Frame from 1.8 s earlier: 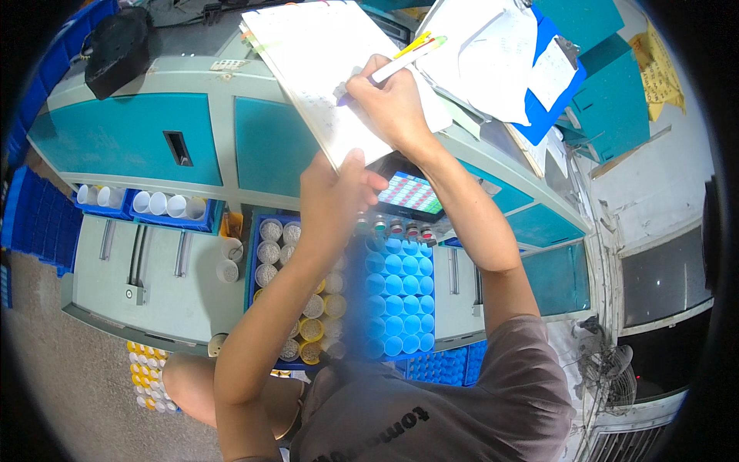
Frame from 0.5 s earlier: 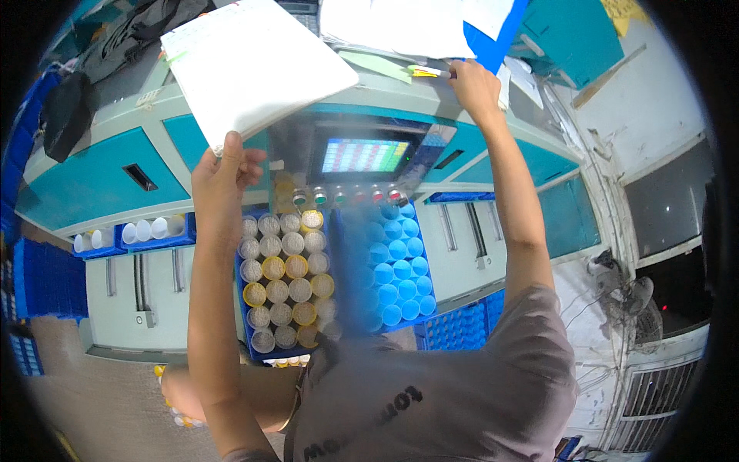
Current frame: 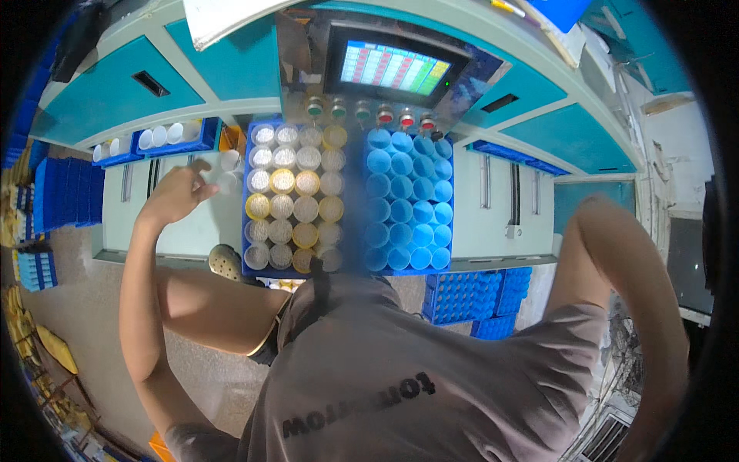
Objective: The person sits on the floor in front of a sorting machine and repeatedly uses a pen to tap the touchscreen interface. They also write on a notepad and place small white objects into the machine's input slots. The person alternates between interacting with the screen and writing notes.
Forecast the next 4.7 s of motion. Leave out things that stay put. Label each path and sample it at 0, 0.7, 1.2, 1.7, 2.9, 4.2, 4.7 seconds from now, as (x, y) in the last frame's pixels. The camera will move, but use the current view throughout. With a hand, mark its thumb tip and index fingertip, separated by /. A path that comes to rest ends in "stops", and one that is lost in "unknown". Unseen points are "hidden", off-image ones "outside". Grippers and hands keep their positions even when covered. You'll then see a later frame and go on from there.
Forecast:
dark red stylus pen: hidden (508, 125) (420, 114) (418, 119) (411, 128) (403, 102) (384, 103)
left hand: (216, 190)/(208, 173) (191, 208)/(184, 193) stops

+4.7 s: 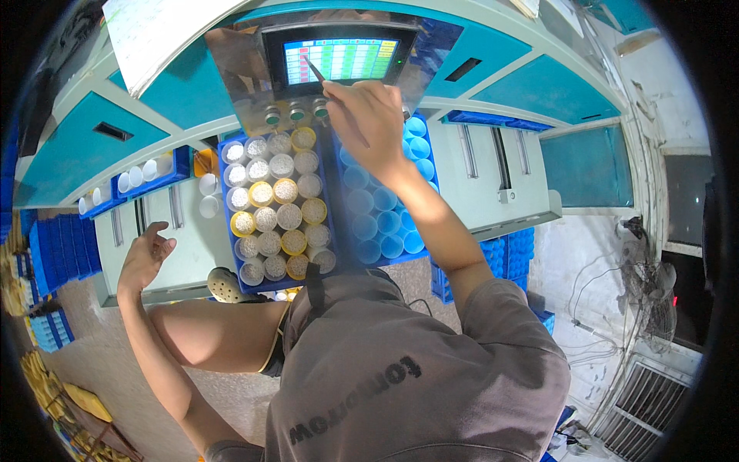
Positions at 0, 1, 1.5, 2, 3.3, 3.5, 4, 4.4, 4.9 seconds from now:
dark red stylus pen: (333, 98) (333, 108) (334, 119) hidden outside stops
left hand: (174, 240)/(165, 225) (174, 240)/(164, 226) (174, 244)/(164, 229) (173, 247)/(163, 233) (168, 246)/(159, 231) (168, 248)/(158, 232) (168, 248)/(157, 234) (170, 244)/(156, 230) (50, 283)/(95, 155)
right hand: (332, 107)/(328, 84) (333, 116)/(329, 95) (331, 125)/(329, 108) (374, 68)/(390, 35) outside stops

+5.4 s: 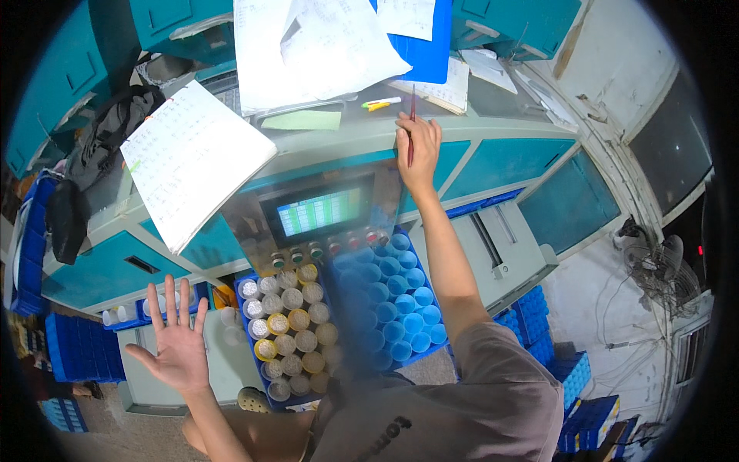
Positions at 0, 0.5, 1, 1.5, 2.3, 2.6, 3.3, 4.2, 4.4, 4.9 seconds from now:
dark red stylus pen: (411, 125) (413, 122) (416, 126) (325, 255) (339, 244) (341, 240) (337, 253) (335, 251) (332, 249) (343, 256)
right hand: (399, 133)/(401, 123) (403, 133)/(402, 123) (410, 130)/(408, 115) (325, 257)/(314, 245) (335, 247)/(330, 236) (336, 240)/(331, 231) (335, 251)/(327, 241) (334, 251)/(326, 241) (332, 249)/(324, 240) (341, 251)/(335, 248)

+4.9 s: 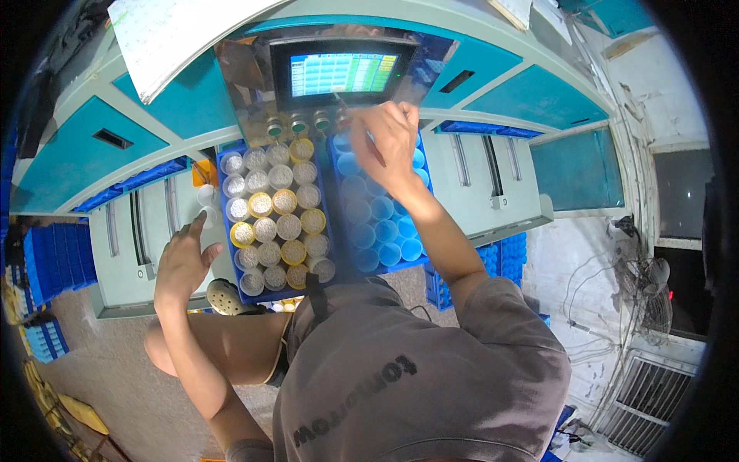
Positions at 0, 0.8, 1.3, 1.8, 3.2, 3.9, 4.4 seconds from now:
dark red stylus pen: (359, 128) (339, 116) (338, 122) (335, 128) (447, 30) (457, 14) (454, 16)
right hand: (357, 122)/(352, 117) (332, 115)/(329, 101) (335, 123)/(328, 109) (333, 129)/(326, 115) (425, 27)/(433, 8) (443, 8)/(444, 3) (438, 11)/(441, 4)

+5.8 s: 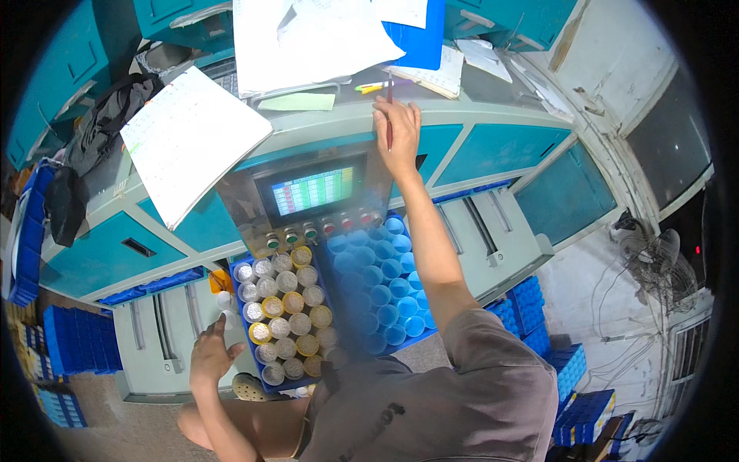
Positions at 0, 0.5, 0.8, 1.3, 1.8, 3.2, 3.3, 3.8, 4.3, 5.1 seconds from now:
dark red stylus pen: (389, 112) (390, 111) (389, 112) (389, 113) (390, 114) (394, 113) (394, 113) (395, 112) (369, 218) (327, 222)
left hand: (244, 350)/(220, 315) (243, 347)/(220, 313) (243, 345)/(211, 303) (242, 346)/(217, 305) (245, 346)/(216, 304) outside outside outside outside outside
right hand: (377, 114)/(377, 107) (377, 112)/(377, 107) (377, 113)/(377, 108) (375, 114)/(377, 108) (378, 115)/(378, 107) (380, 113)/(381, 106) (381, 113)/(381, 106) (382, 113)/(381, 106) (359, 210)/(353, 193) (325, 229)/(322, 215)

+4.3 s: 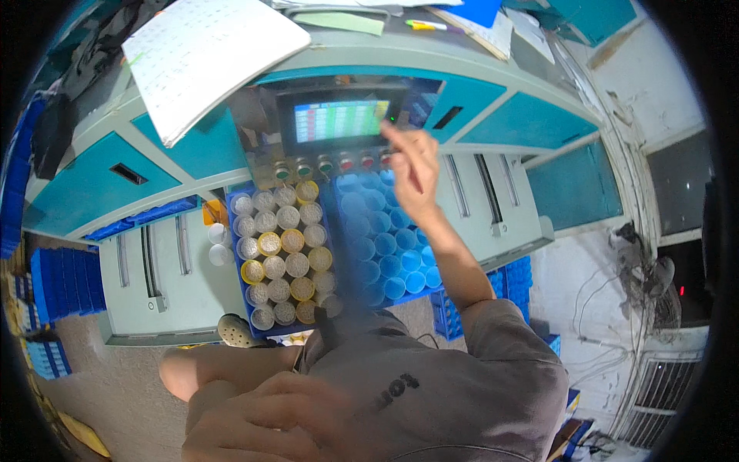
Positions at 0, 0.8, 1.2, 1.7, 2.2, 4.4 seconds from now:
dark red stylus pen: (402, 158) (353, 156) (360, 154) stops
right hand: (392, 148)/(389, 128) (349, 163)/(349, 147) (356, 161)/(357, 146) (360, 159)/(361, 145) (363, 161)/(364, 146) (360, 159)/(358, 146)

